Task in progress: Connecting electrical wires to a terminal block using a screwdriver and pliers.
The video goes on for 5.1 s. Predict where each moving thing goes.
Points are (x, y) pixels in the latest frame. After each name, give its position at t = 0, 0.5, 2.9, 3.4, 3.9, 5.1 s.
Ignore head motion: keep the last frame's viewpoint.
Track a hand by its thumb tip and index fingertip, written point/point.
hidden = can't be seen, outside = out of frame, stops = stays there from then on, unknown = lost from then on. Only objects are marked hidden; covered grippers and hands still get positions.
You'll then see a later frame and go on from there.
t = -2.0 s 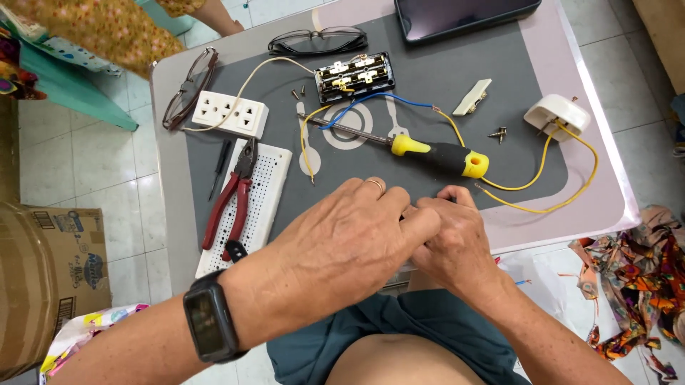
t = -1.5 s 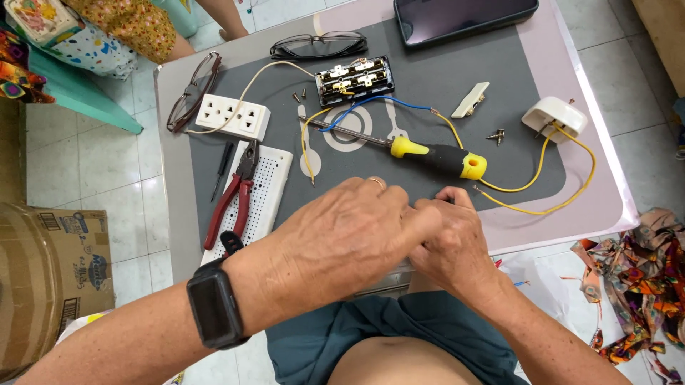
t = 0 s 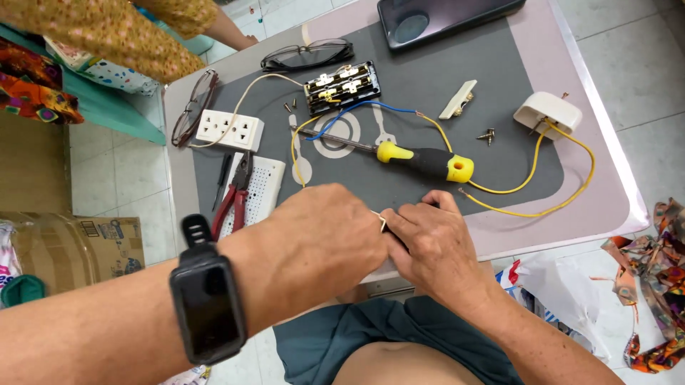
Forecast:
white rounded switch box: (547, 114) (547, 114) (547, 114) (547, 114) (547, 114) outside
cream rectangular terminal block with blue and yellow leads: (380, 221) hidden (213, 94) (403, 51) (421, 77) (408, 86)
small black screwdriver with blue cap: (398, 241) hidden (298, 207) stops
yellow wire: (580, 190) (580, 190) (580, 190) (580, 190) (580, 190) outside
left hand: (362, 289)/(343, 264) (372, 267)/(365, 281) (221, 122)/(197, 102) (409, 65)/(399, 31) (403, 85)/(409, 77) (336, 247)/(334, 235)
right hand: (397, 221)/(394, 228) (405, 234)/(418, 237) unknown

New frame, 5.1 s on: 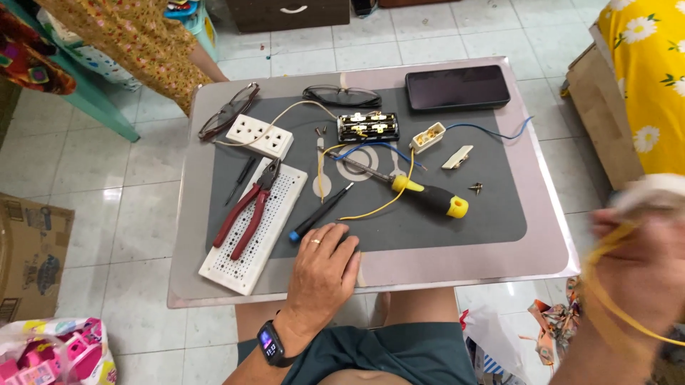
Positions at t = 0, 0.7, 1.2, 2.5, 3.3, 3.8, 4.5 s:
white rounded switch box: (653, 197) (436, 205) (411, 203) (432, 236) (431, 236) (396, 215) (330, 202)
yellow wire: (615, 310) (392, 285) (398, 295) hidden hidden (434, 313) (392, 210)
left hand: (354, 252)/(355, 241) (341, 254)/(348, 243) (334, 287)/(361, 284) (387, 233)/(397, 225) (418, 231)/(427, 226) (396, 230)/(404, 199) (331, 212)/(318, 189)
right hand: (639, 217)/(629, 214) (435, 218)/(451, 187) (424, 221)/(430, 194) (432, 265)/(431, 244) (417, 257)/(443, 228) (416, 220)/(411, 203) (427, 245)/(432, 210)

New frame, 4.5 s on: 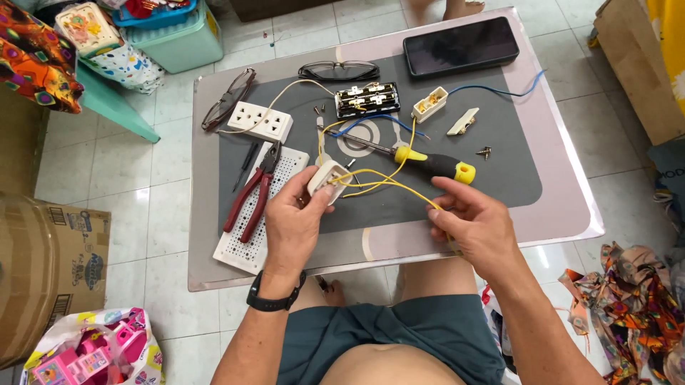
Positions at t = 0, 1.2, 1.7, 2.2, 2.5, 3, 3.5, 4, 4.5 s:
white rounded switch box: (329, 180) (334, 200) (349, 211) (335, 209) (343, 213) (338, 212) (334, 212) (331, 196) (314, 200)
yellow wire: (394, 183) (404, 235) (406, 251) (404, 240) (402, 252) (392, 247) (398, 251) (411, 228) (383, 238)
white wire: (276, 98) (276, 98) (276, 98) (276, 98) (276, 98) (270, 97) (259, 128) stops
left hand: (331, 189)/(317, 168) (338, 208)/(326, 182) (356, 218)/(348, 196) (343, 218)/(337, 190) (341, 221)/(345, 193) (337, 220)/(340, 192) (339, 216)/(339, 192) (332, 202)/(329, 177) (310, 207)/(304, 185)

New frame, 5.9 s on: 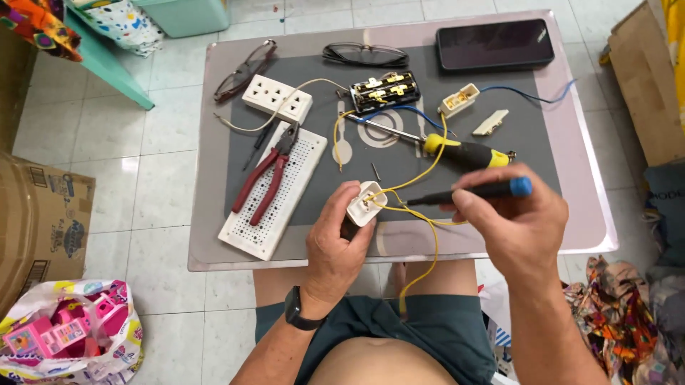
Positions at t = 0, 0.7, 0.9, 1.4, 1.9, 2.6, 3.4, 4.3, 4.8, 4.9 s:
small black screwdriver with blue cap: (469, 194) (439, 206) (430, 206) (428, 204) (423, 204) (408, 191) (394, 195) (390, 181) (443, 169) (455, 166)
yellow wire: (436, 248) (435, 280) (427, 287) (428, 285) (431, 281) (433, 279) (440, 271) (448, 261) (450, 256) (451, 256)
right hand: (456, 193)/(467, 186) (438, 208)/(455, 193) (429, 210)/(445, 196) (428, 208)/(443, 196) (415, 204)/(435, 198) (389, 199)/(407, 184) (382, 195)/(385, 175) (367, 189)/(376, 155) (381, 163)/(379, 163) (388, 176)/(372, 162)

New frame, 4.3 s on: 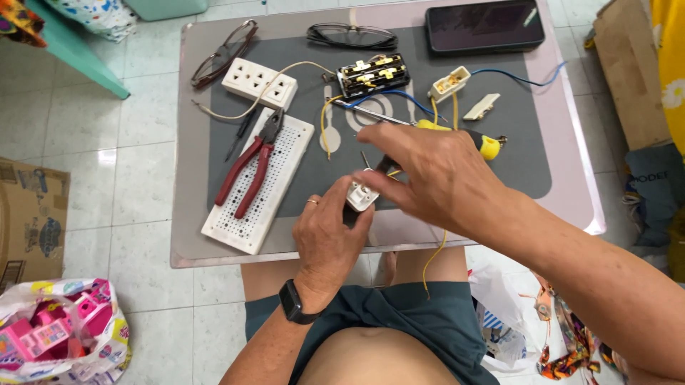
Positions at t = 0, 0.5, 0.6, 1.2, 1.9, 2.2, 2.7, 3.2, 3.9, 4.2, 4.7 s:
small black screwdriver with blue cap: (383, 167) (443, 152) (456, 149) (535, 130) (437, 202) (440, 203) (482, 183) (441, 131) (399, 76) (653, 60) (453, 299)
yellow wire: (440, 248) (442, 243) (443, 242) (448, 219) (429, 246) (437, 258) (421, 165) (310, 131) stops
blue wire: (395, 93) (395, 93) (395, 93) (395, 93) (395, 93) (395, 93) (395, 93) (361, 98) (359, 78) (575, 4) (430, 275)
left hand: (366, 208)/(349, 179) (367, 205)/(349, 179) (366, 206)/(349, 179) (368, 204)/(349, 179) (374, 203)/(352, 173) (372, 202)/(352, 173) (366, 200)/(346, 171) (370, 203)/(348, 171) (376, 205)/(351, 174) (377, 209)/(346, 173) (422, 268)/(416, 255)
right hand: (358, 176)/(367, 140) (372, 149)/(370, 148) (380, 162)/(362, 148) (488, 130)/(513, 120) (420, 195)/(419, 190) (426, 197)/(422, 197) (448, 160)/(448, 158) (399, 91)/(401, 87) (394, 83)/(391, 74) (546, 37)/(565, 27) (425, 284)/(426, 287)

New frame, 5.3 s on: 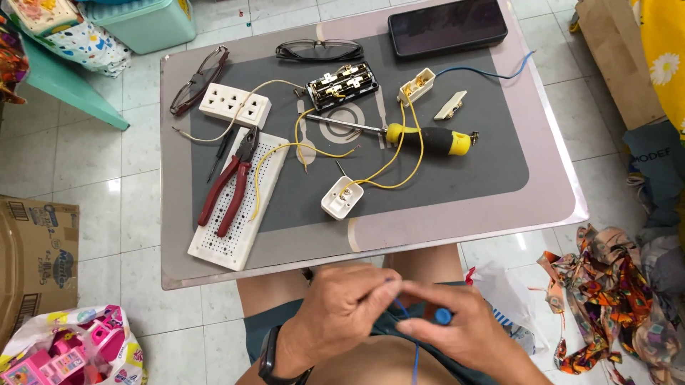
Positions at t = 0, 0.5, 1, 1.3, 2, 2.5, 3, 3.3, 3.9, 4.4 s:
small black screwdriver with blue cap: (441, 315) (444, 292) (453, 274) (451, 279) (408, 205) (399, 202) (391, 203) (390, 201) (402, 193) (425, 222)
blue wire: (407, 314) (393, 276) (401, 259) (394, 269) (409, 256) (397, 257) (390, 260) (397, 255) (405, 252) (426, 294)
left hand: (396, 282)/(395, 294) (372, 262)/(382, 265) (345, 238)/(362, 226) (370, 257)/(370, 279) (351, 209)/(331, 180) (349, 211)/(334, 183) (348, 211)/(332, 183) (346, 212)/(334, 183) (345, 201)/(324, 174) (372, 206)/(372, 204)
right hand: (402, 327)/(395, 288) (396, 284)/(397, 282) (410, 267)/(411, 272) (404, 273)/(406, 278) (389, 202)/(389, 213) (380, 202)/(387, 216) (376, 206)/(379, 220) (374, 207)/(371, 209) (381, 202)/(374, 206) (383, 227)/(377, 230)

